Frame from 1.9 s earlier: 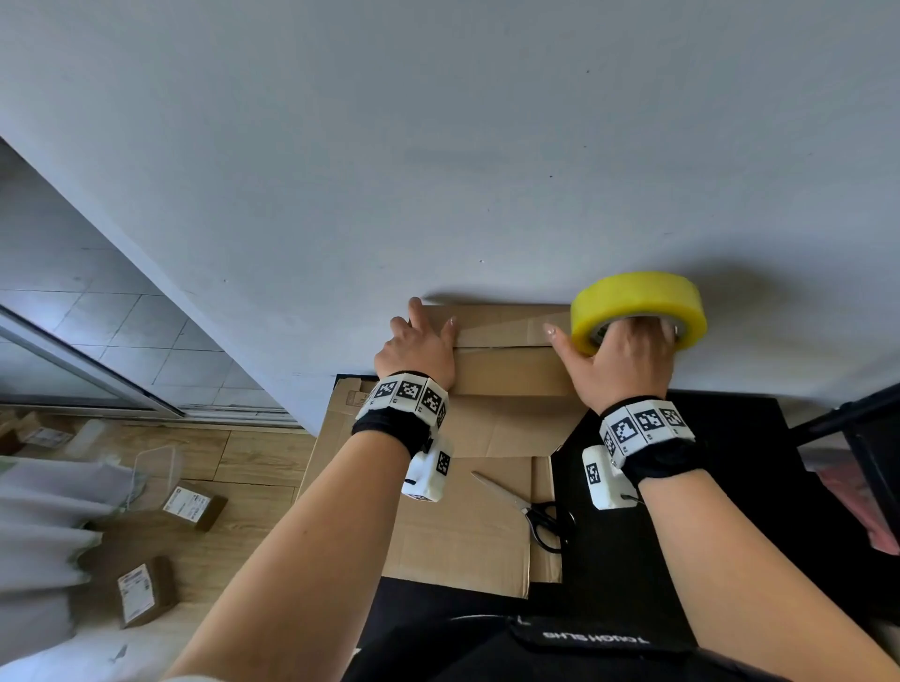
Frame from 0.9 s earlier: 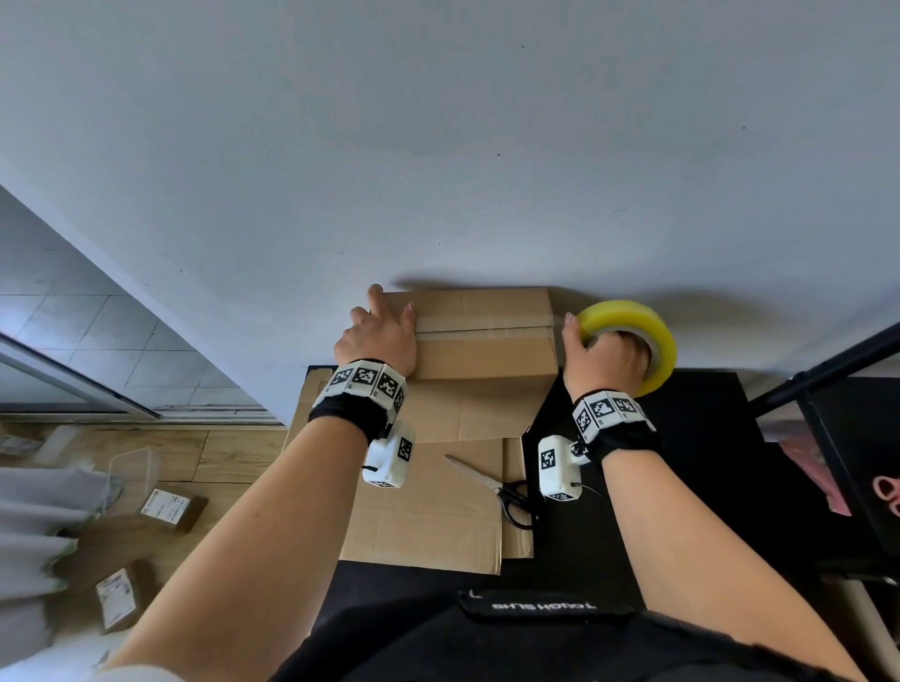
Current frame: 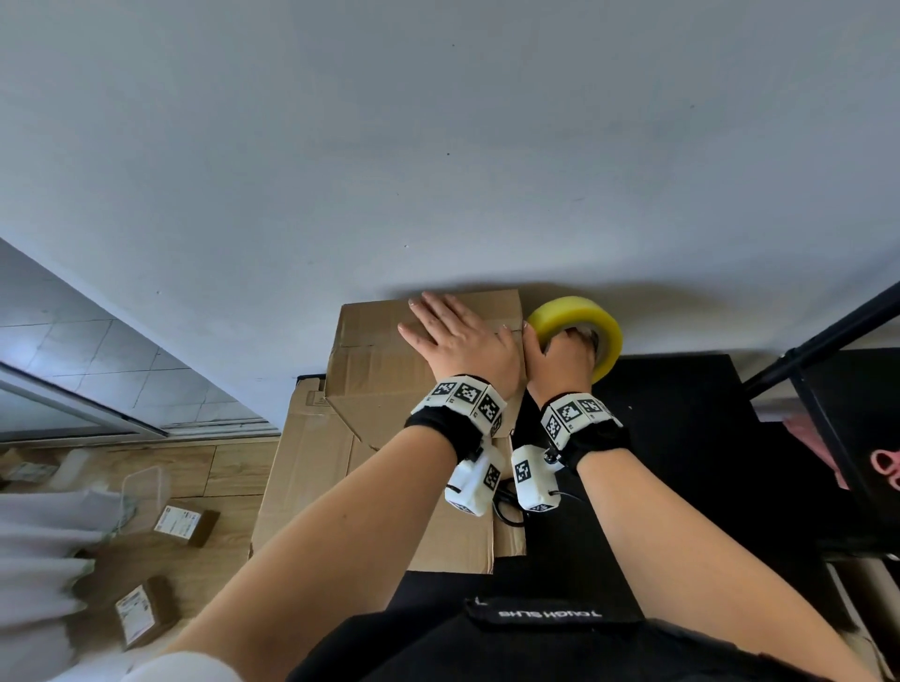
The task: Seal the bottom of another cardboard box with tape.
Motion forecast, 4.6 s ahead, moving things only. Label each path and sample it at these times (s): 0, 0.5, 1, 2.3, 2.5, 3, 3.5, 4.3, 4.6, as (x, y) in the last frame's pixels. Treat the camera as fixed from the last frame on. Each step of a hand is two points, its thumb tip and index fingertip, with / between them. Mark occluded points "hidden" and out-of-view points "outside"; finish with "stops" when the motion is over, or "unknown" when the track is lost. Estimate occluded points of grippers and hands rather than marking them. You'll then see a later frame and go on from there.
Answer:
yellow tape roll: (574, 337) (581, 356) (581, 349) (575, 368) stops
black-handled scissors: (508, 502) (508, 502) (508, 502) (576, 442) (592, 437) (568, 406) (567, 403) (539, 386) (538, 387)
left hand: (501, 324)/(438, 298) (540, 329)/(460, 292) (538, 325)/(463, 287) (535, 313)/(468, 288) (522, 308)/(460, 287) (526, 315)/(462, 291) (542, 327)/(465, 291) (517, 338)/(495, 310) (517, 331)/(488, 309)
right hand: (526, 321)/(538, 359) (533, 353)/(536, 369) (547, 385)/(544, 375) (612, 478)/(619, 480) (592, 469)/(609, 482) (568, 409)/(559, 465) (569, 392)/(552, 454) (533, 377)/(527, 432) (528, 379)/(527, 433)

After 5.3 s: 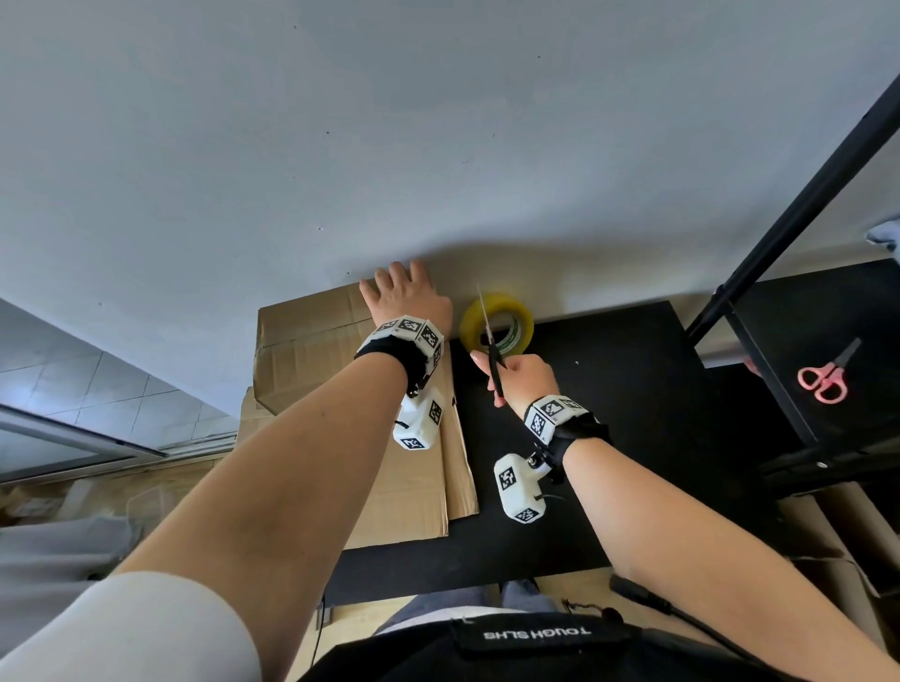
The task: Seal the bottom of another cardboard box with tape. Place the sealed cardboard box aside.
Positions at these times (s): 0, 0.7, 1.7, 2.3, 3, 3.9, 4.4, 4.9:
brown cardboard box: (345, 345) (341, 354) (366, 342) (359, 355) (360, 367) (451, 377) (631, 312) (669, 284)
black-handled scissors: (491, 345) (501, 399) (484, 420) stops
left hand: (430, 301)/(417, 278) (429, 304)/(420, 279) (366, 318)/(258, 307) (295, 328)/(268, 359) (215, 345)/(253, 374) (298, 420)/(324, 432) (533, 288)/(530, 312) (596, 277)/(583, 290)
right hand: (475, 349)/(490, 392) (498, 423)/(514, 435) (399, 296)/(432, 300) (407, 307)/(431, 285) (430, 289)/(436, 311) (533, 460)/(554, 430) unknown

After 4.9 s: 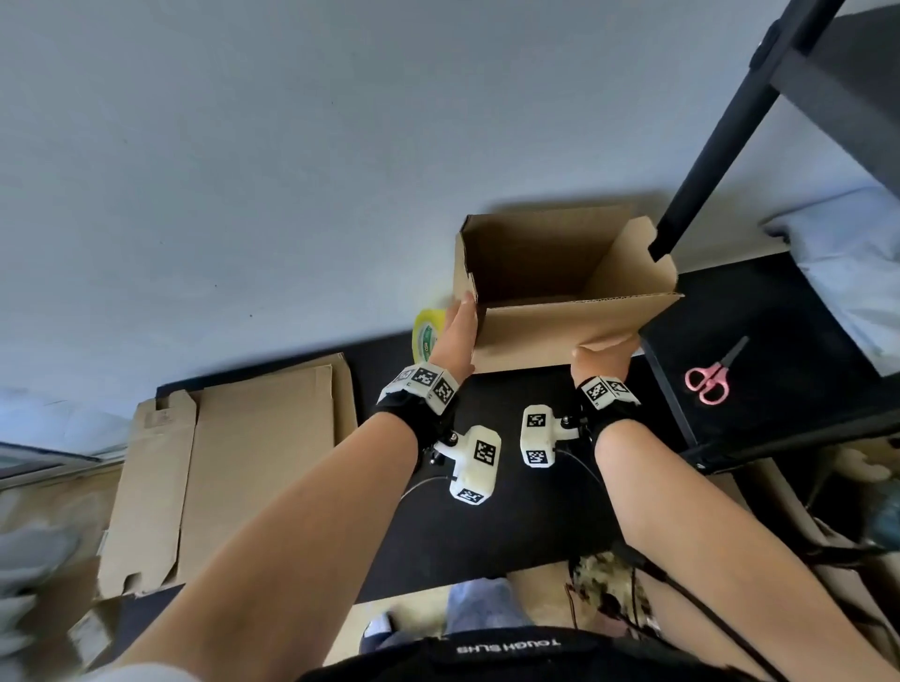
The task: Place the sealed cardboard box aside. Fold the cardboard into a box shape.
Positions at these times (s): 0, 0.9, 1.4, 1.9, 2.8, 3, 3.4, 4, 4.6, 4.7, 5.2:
brown cardboard box: (560, 288) (558, 291) (543, 281) (612, 287) (614, 308) stops
brown folding cardboard box: (232, 464) (232, 464) (232, 464) (232, 464) (232, 464) (256, 457) (283, 424) (304, 394) (281, 412) (280, 414) (258, 397)
left hand: (468, 289)/(467, 298) (472, 287)/(444, 272) (511, 347)/(503, 340) (559, 344)/(556, 319) (228, 465)/(192, 473) (229, 470)/(200, 481) (184, 452)/(156, 478) (192, 412)/(214, 449) (145, 419)/(202, 433) (131, 418)/(193, 438) outside/(131, 413)
right hand: (585, 347)/(626, 331) (588, 330)/(665, 305) (591, 281)/(596, 236) (570, 307)/(585, 264) (308, 439)/(331, 408) (321, 450)/(344, 433) (367, 385)/(370, 377) (355, 387)/(381, 360) (340, 380)/(356, 393) (333, 363)/(348, 382) (292, 295)/(314, 296)

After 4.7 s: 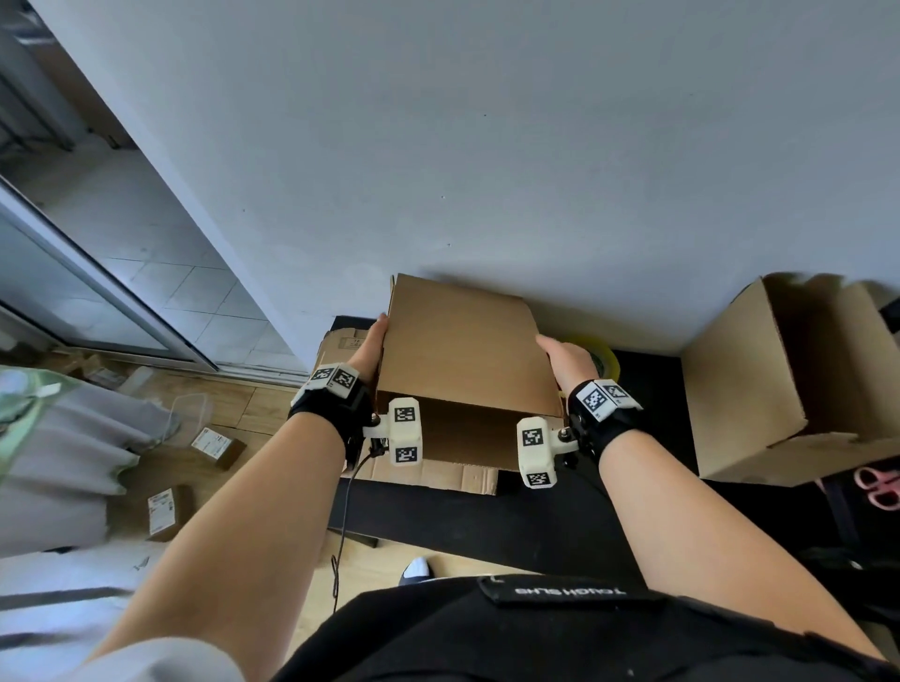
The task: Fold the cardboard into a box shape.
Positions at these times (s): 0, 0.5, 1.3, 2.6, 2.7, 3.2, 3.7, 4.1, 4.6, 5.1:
brown folding cardboard box: (464, 363) (469, 340) (464, 327) (457, 327) (455, 327) (456, 318) (456, 315) (463, 316) (457, 315) (456, 323)
left hand: (385, 316)/(414, 350) (356, 241)/(399, 309) (388, 311)/(392, 274) (413, 363)/(393, 350) (413, 362)/(393, 350) (416, 331)/(398, 329) (418, 302)/(392, 283) (425, 308)/(386, 271) (424, 309)/(384, 273) (428, 311)/(389, 264)
right hand: (538, 333)/(536, 355) (555, 261)/(551, 272) (550, 292)/(558, 270) (490, 370)/(499, 328) (487, 369)/(495, 328) (487, 342)/(508, 333) (488, 316)/(517, 306) (508, 321)/(540, 284) (500, 315)/(519, 249) (498, 324)/(507, 291)

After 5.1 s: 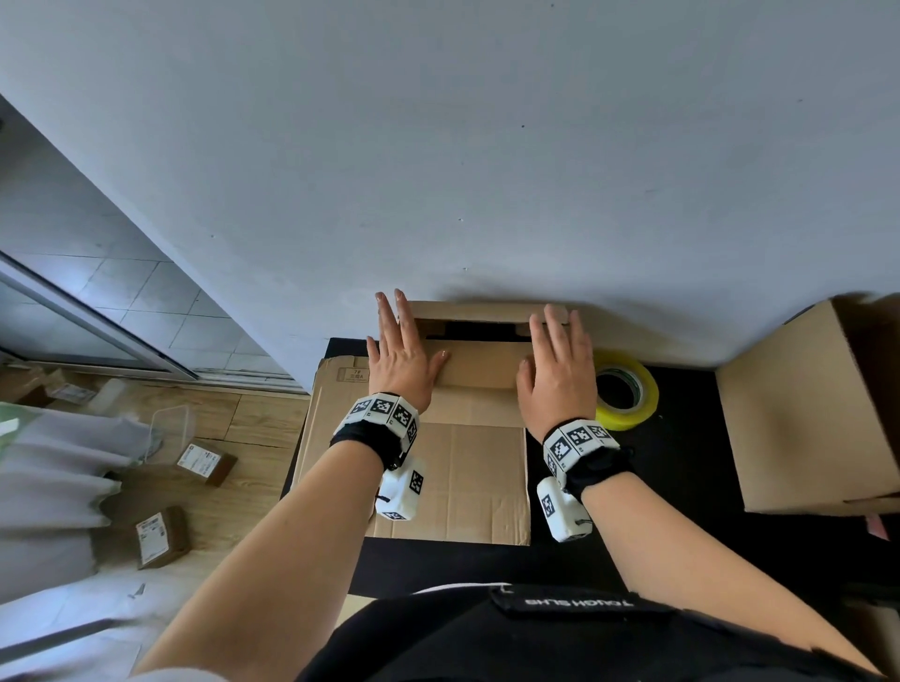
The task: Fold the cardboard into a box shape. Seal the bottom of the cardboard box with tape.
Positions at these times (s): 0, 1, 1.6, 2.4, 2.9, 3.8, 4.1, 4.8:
yellow tape roll: (620, 389) (620, 389) (620, 389) (624, 401) (644, 404) (560, 426) (527, 425) (496, 453)
brown folding cardboard box: (478, 363) (483, 365) (498, 363) (484, 360) stops
left hand: (445, 350)/(395, 298) (480, 366)/(459, 322) (503, 333)/(476, 286) (617, 387)/(632, 371) (603, 425)/(602, 424) (541, 455)/(532, 424) (508, 459)/(496, 436) (491, 463)/(471, 439)
right hand: (528, 364)/(536, 324) (519, 370)/(524, 341) (535, 351)/(544, 315) (621, 441)/(619, 419) (673, 386)/(651, 386) (602, 418)/(587, 443) (559, 411)/(562, 403) (520, 424)/(530, 432)

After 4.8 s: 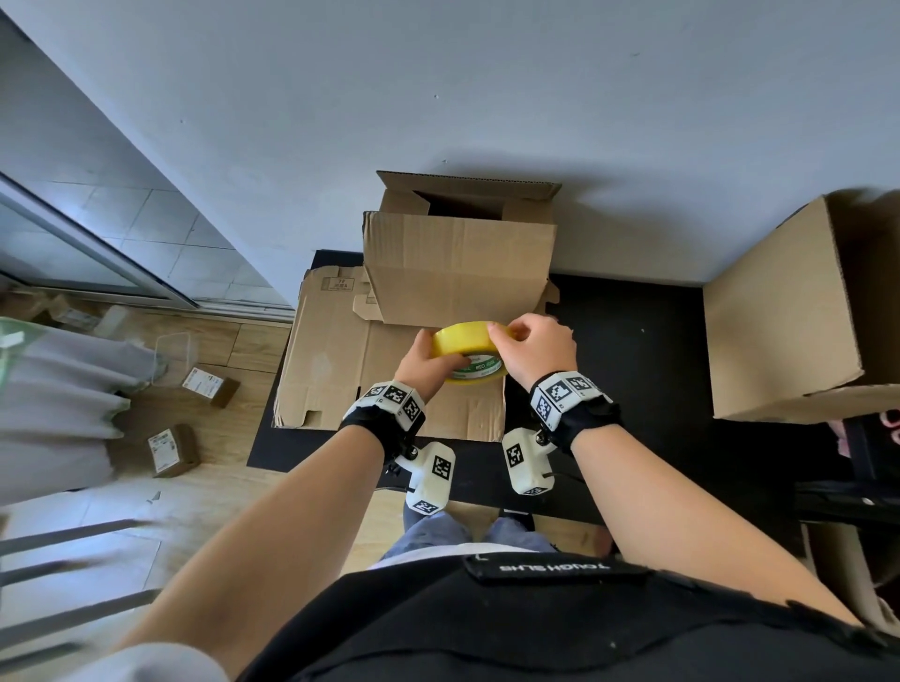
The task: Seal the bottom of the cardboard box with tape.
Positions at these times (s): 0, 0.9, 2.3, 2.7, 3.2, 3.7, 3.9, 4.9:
yellow tape roll: (471, 350) (448, 366) (440, 369) (439, 368) (435, 367) (441, 364) stops
left hand: (465, 358)/(448, 339) (422, 340)/(435, 344) (413, 338)/(424, 351) (412, 339)/(421, 355) (414, 342)/(417, 363) (415, 340)/(422, 358) (430, 332)/(419, 358) (415, 327)/(419, 354)
right hand: (493, 318)/(505, 330) (445, 350)/(451, 354) (431, 351)/(444, 354) (436, 350)/(446, 355) (436, 337)/(433, 341) (442, 345)/(442, 348) (446, 354)/(450, 364) (435, 354)/(446, 365)

